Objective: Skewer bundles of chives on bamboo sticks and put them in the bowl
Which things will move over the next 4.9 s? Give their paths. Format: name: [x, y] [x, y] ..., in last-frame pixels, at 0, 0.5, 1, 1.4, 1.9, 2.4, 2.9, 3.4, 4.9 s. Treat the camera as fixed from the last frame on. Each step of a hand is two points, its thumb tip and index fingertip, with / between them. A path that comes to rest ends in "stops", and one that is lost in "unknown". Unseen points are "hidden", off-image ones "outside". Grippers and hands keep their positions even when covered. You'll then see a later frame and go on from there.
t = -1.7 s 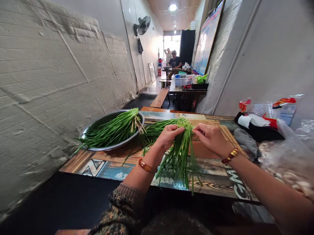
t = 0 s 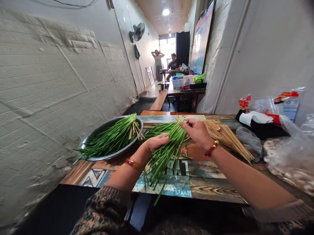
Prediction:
bundle of green chives: [168, 147] [173, 159] [183, 154] [186, 153] [186, 151] [188, 153] stops
bamboo skewer: [200, 160] [204, 174] [210, 163] [210, 164] [212, 162] stops
left hand: [169, 138]/[180, 141] [179, 142]/[180, 140] [188, 138]/[188, 139] [193, 133]/[190, 133] [192, 136]/[192, 138] [191, 138]/[192, 141] [193, 138]/[193, 141] [194, 139]/[194, 142] [196, 142]/[196, 145]
right hand: [179, 123]/[178, 126] [191, 145]/[191, 147] [196, 139]/[196, 142] [196, 139]/[196, 142] [197, 141]/[193, 139] [197, 142]/[193, 139] [197, 142]/[193, 140] [197, 143]/[193, 141] [198, 139]/[197, 141]

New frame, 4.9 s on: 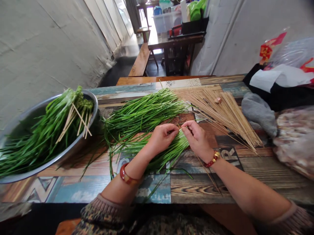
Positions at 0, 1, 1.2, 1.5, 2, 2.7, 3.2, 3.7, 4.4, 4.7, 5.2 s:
bundle of green chives: [169, 150] [162, 149] [161, 150] [161, 151] [164, 149] [162, 150] [166, 149] stops
left hand: [178, 131]/[180, 135] [159, 118]/[161, 117] [158, 116]/[160, 114] [167, 108]/[170, 106] [173, 112]/[174, 112] [168, 114]/[170, 113] [173, 126]/[172, 129] [173, 127]/[174, 130] [173, 127]/[174, 129] [173, 128]/[175, 129] [175, 130]/[176, 132]
right hand: [183, 128]/[182, 128] [179, 132]/[179, 130] [179, 131]/[178, 130] [179, 131]/[178, 129] [179, 131]/[178, 129] [180, 131]/[179, 129] [180, 133]/[178, 128] [179, 133]/[175, 128] [179, 134]/[175, 129] [180, 133]/[175, 129] [179, 134]/[177, 131]

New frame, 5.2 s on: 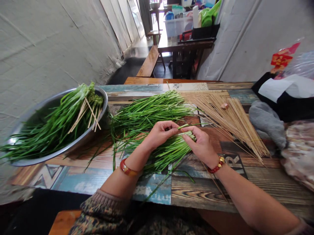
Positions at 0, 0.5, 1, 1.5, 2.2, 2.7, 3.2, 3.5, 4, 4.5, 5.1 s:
left hand: [181, 131]/[181, 133] [182, 130]/[181, 134] [182, 132]/[181, 136] [172, 120]/[174, 118] [183, 128]/[182, 129] [182, 128]/[182, 130] [181, 128]/[181, 131] [181, 128]/[181, 131] [179, 129]/[181, 132] stops
right hand: [184, 135]/[182, 132] [184, 136]/[184, 124] [183, 134]/[184, 128] [184, 133]/[183, 130] [186, 133]/[182, 129] [186, 133]/[182, 129] [186, 133]/[182, 130] [186, 134]/[184, 127] [185, 134]/[185, 126] [185, 134]/[185, 127] [186, 134]/[184, 125]

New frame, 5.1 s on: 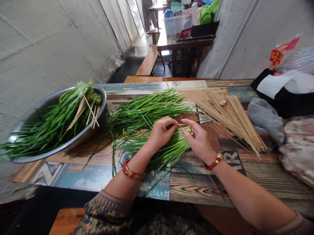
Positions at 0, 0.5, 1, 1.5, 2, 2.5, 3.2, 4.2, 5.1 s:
bundle of green chives: [170, 149] [170, 148] [153, 139] [136, 143] [106, 164] [112, 164] [122, 168] [125, 171] [127, 165]
bamboo skewer: [204, 166] [204, 164] [184, 122] [198, 123] [161, 136] [135, 116] [147, 121] [150, 133] [154, 136]
left hand: [176, 126]/[179, 128] [180, 131]/[180, 130] [159, 112]/[154, 108] [96, 101]/[112, 75] [68, 120]/[108, 115] [75, 125]/[115, 123] [84, 131]/[125, 123] [123, 147]/[136, 128] [114, 141]/[130, 135]
right hand: [184, 131]/[182, 122] [185, 128]/[183, 119] [182, 128]/[178, 121] [170, 75]/[164, 89] [125, 107]/[135, 113] [132, 121]/[143, 121] [148, 124]/[152, 130] [151, 139]/[157, 147] [155, 140]/[161, 149]

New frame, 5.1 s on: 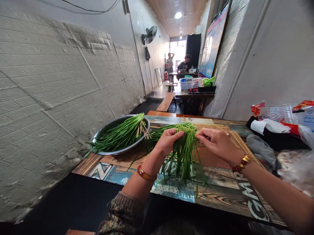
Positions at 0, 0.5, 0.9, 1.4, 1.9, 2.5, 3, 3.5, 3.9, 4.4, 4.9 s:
bundle of green chives: [184, 148] [185, 149] [185, 147] [185, 149] [186, 151] [188, 152] [188, 153] [184, 143] [184, 137] [174, 140] [142, 137]
bamboo skewer: [197, 135] [198, 135] [196, 129] [197, 131] hidden hidden hidden hidden [198, 116] [190, 122] [164, 132]
left hand: [185, 133]/[185, 135] [183, 133]/[183, 136] [183, 131]/[184, 131] [184, 130]/[186, 134] [185, 131]/[187, 136] [186, 131]/[188, 136] [187, 131]/[189, 132] [179, 122]/[181, 124] [183, 135]/[184, 131] [175, 137]/[177, 134] [141, 142]/[144, 135]
right hand: [198, 136]/[200, 142] [199, 135]/[200, 141] [193, 134]/[194, 136] [193, 135]/[196, 136] [190, 132]/[193, 135] [189, 132]/[191, 133] [187, 129]/[189, 131] [193, 122]/[189, 119] [201, 118]/[200, 123] [193, 123]/[193, 128] [170, 137]/[171, 141]

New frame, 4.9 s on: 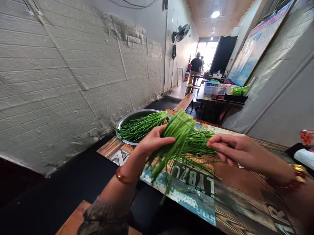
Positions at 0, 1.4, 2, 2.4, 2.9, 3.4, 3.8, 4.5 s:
bundle of green chives: [174, 136] [149, 125] [154, 123] stops
bamboo skewer: [202, 136] [170, 127] stops
left hand: [175, 141]/[177, 134] [145, 129]/[149, 117] [195, 169]/[197, 166] [197, 179]/[200, 176] [186, 169]/[184, 164] [211, 159]/[212, 157] [215, 173]/[217, 172] [184, 144]/[182, 141]
right hand: [212, 144]/[207, 148] [178, 135]/[176, 133] [235, 183]/[227, 180] [210, 179]/[205, 177] [239, 157]/[234, 155] [247, 162]/[244, 160] [250, 164]/[247, 164] [249, 164]/[245, 160]

